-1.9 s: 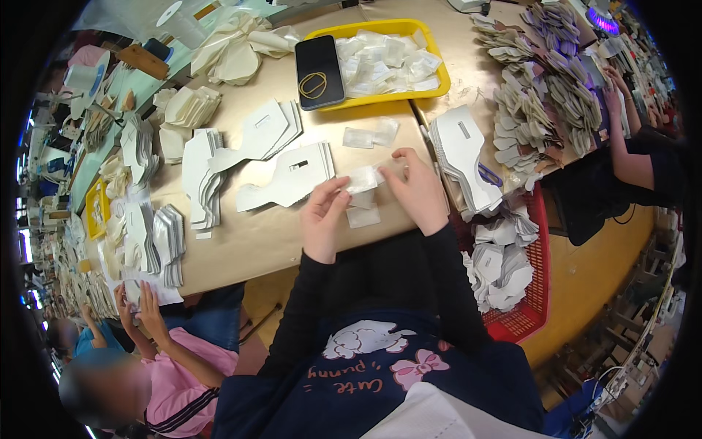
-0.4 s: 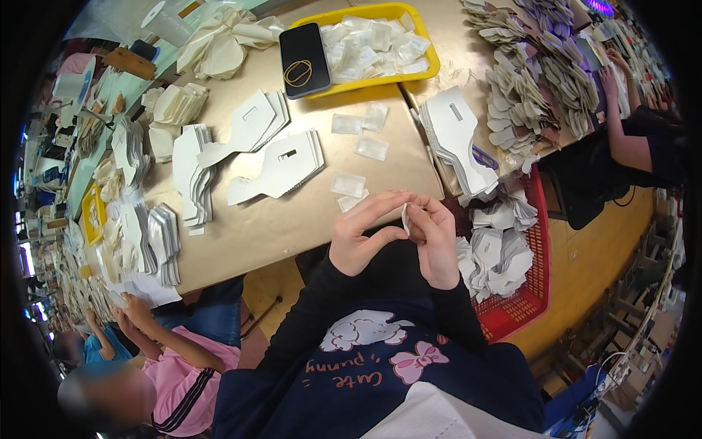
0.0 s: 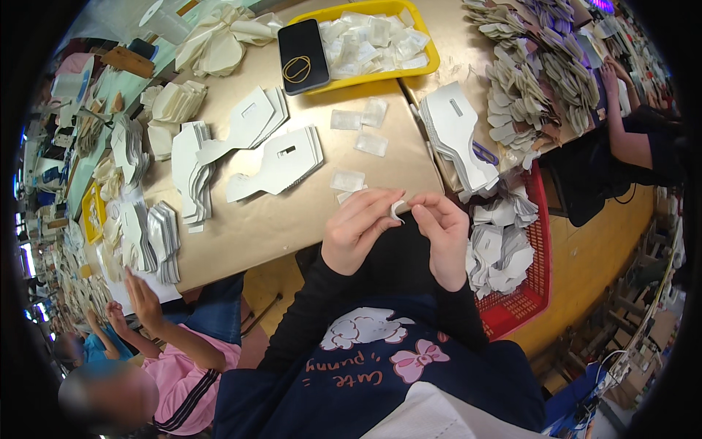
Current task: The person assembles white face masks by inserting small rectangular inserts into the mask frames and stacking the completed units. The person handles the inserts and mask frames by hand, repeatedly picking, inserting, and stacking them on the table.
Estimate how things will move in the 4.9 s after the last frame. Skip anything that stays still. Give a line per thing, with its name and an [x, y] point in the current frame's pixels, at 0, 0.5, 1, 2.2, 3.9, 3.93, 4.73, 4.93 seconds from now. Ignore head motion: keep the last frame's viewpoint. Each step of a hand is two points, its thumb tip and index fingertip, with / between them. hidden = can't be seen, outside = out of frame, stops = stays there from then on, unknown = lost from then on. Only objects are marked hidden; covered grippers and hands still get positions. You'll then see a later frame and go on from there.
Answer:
small translucent rectangular insert: [396, 211] [393, 214] [401, 224] [387, 206] [331, 216] [328, 216] [356, 217] [361, 203]
small white printed label strip: hidden hidden hidden hidden [331, 216] [328, 216] [356, 217] [361, 203]
small translucent rectangular insert: [348, 198] [348, 198] [348, 198] [348, 198] [355, 202] [355, 202] [379, 167] [379, 167]
left hand: [395, 223]/[398, 193] [384, 220]/[393, 195] [392, 234]/[405, 205] [366, 212]/[354, 195] [313, 220]/[313, 214] [311, 220]/[311, 215] [341, 212]/[341, 210] [344, 204]/[340, 196]
right hand: [412, 209]/[408, 202] [398, 220]/[395, 214] [402, 221]/[393, 216] [490, 190]/[486, 195] [356, 259]/[339, 234] [355, 254]/[340, 228] [370, 217]/[375, 219] [373, 205]/[380, 205]

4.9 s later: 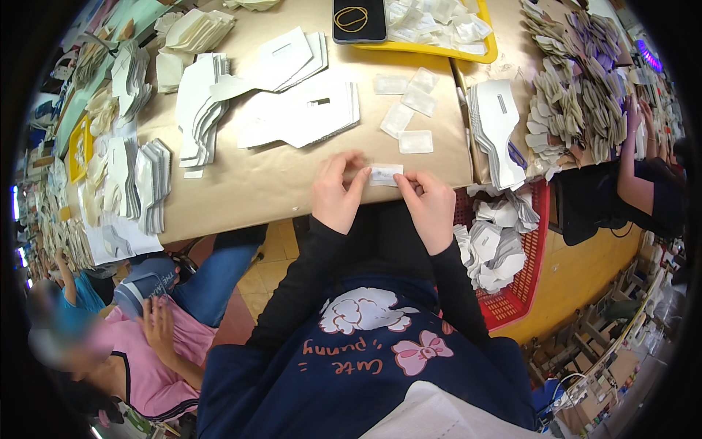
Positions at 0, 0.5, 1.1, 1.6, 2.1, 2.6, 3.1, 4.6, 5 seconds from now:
small translucent rectangular insert: [385, 175] [385, 174] [385, 172] [385, 173] [388, 176] [394, 185] [400, 186] [380, 182] [379, 182]
small white printed label strip: [385, 175] [385, 174] [385, 172] [385, 173] [388, 176] [396, 187] [402, 189] [471, 184] [454, 187]
left hand: [366, 172]/[364, 162] [362, 194]/[372, 179] [367, 185]/[366, 171] [369, 174]/[365, 163] [375, 180]/[372, 176] [391, 196]/[388, 179] [398, 198]/[393, 185] [360, 186]/[377, 173] [376, 212]/[375, 179]
right hand: [398, 179]/[404, 181] [390, 202]/[387, 175] [409, 201]/[407, 183] [415, 193]/[412, 178] [401, 201]/[401, 184] [403, 199]/[406, 190] [411, 201]/[413, 192] [483, 193]/[477, 190] [464, 197]/[460, 193]

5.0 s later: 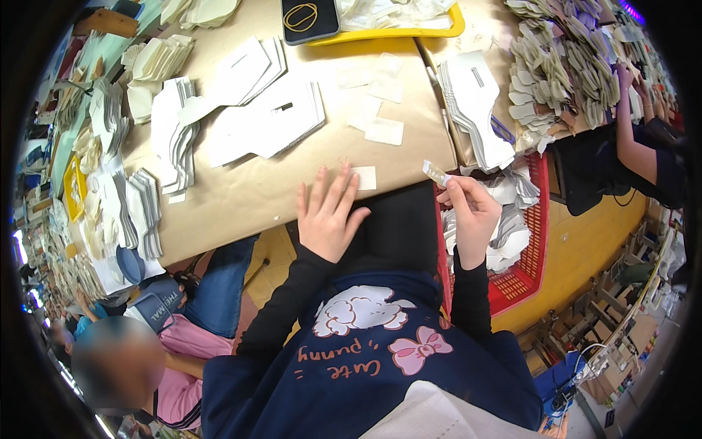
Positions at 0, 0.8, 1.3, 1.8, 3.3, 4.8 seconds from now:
small white printed label strip: [437, 173] [360, 199] [366, 201] [360, 190] [359, 179] [360, 181]
left hand: [361, 208]/[355, 175] [349, 203]/[357, 192] [353, 200]/[357, 194] [337, 188]/[333, 171] [344, 183]/[333, 167] [341, 182]/[330, 174]
right hand: [448, 183]/[444, 178] [379, 216]/[378, 201] [375, 203]/[375, 199] [367, 188]/[367, 187] [368, 178]/[372, 169] [379, 200]/[376, 175]

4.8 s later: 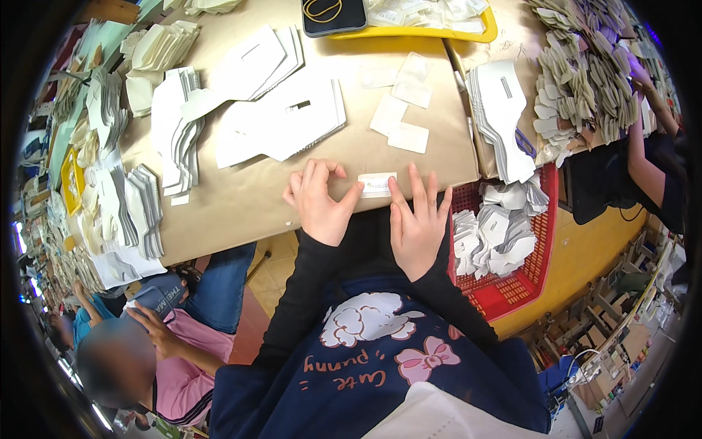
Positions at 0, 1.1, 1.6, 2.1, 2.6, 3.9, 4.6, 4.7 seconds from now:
white slotted mask frame: [287, 119] [287, 119] [284, 118] [358, 211] [363, 200] stops
left hand: [357, 186]/[346, 178] [312, 185]/[290, 161] [285, 135]/[264, 124] [354, 201]/[338, 185] [354, 195]/[345, 189] [354, 195]/[349, 192] [355, 194]/[349, 187] [355, 195]/[350, 186]
right hand: [395, 207]/[393, 181] [448, 195]/[438, 185] [423, 210]/[418, 201] [399, 202]/[401, 202] [403, 190]/[413, 194] stops

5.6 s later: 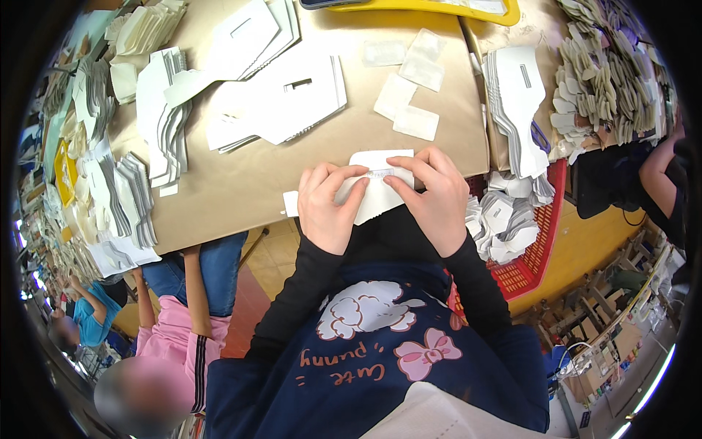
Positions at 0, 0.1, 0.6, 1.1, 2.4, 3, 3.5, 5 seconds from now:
small translucent rectangular insert: [380, 173] [380, 173] [380, 173] [379, 174] [385, 168] [269, 31] [237, 30] hidden
small white printed label strip: [380, 173] [380, 173] [380, 173] [379, 174] [385, 167] [269, 31] [237, 30] hidden
white slotted mask frame: [366, 187] [367, 186] [367, 187] [363, 185] [369, 178] [253, 49] [228, 49] [228, 49]
left hand: [363, 181]/[361, 172] [366, 180]/[362, 170] [368, 179]/[362, 169] [368, 200]/[376, 186] [372, 180]/[346, 142] [235, 61]/[194, 39] [307, 95]/[262, 73] [289, 118]/[264, 99]
right hand: [393, 179]/[395, 164] [392, 179]/[394, 167] [395, 185]/[395, 180] [406, 205]/[391, 182] [438, 227]/[438, 205] unknown

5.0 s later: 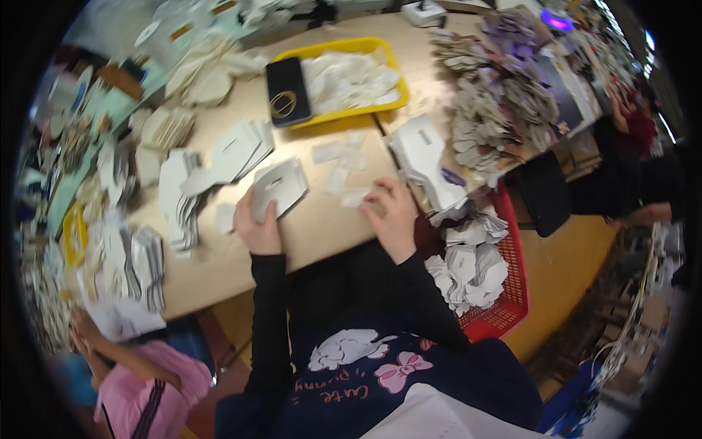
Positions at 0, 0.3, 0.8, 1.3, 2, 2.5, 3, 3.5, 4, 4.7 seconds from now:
small translucent rectangular insert: [355, 198] [357, 195] [352, 196] [337, 214] [330, 211] [330, 240] [330, 229] stops
left hand: [270, 205]/[252, 191] [274, 198]/[254, 181] [342, 223]/[332, 202] [328, 219]/[326, 205] [338, 231]/[340, 224] [322, 240]/[316, 223] [325, 250]/[324, 238] [321, 247]/[316, 232] [316, 236]/[312, 223] [284, 230]/[290, 239]
right hand: [366, 209]/[370, 198] [367, 204]/[370, 183] [362, 205]/[360, 193] [356, 222]/[354, 201] [346, 213]/[347, 208] [340, 235]/[343, 233] [340, 250]/[327, 232] [369, 237]/[363, 219] [355, 252]/[347, 240] [385, 209]/[382, 198]

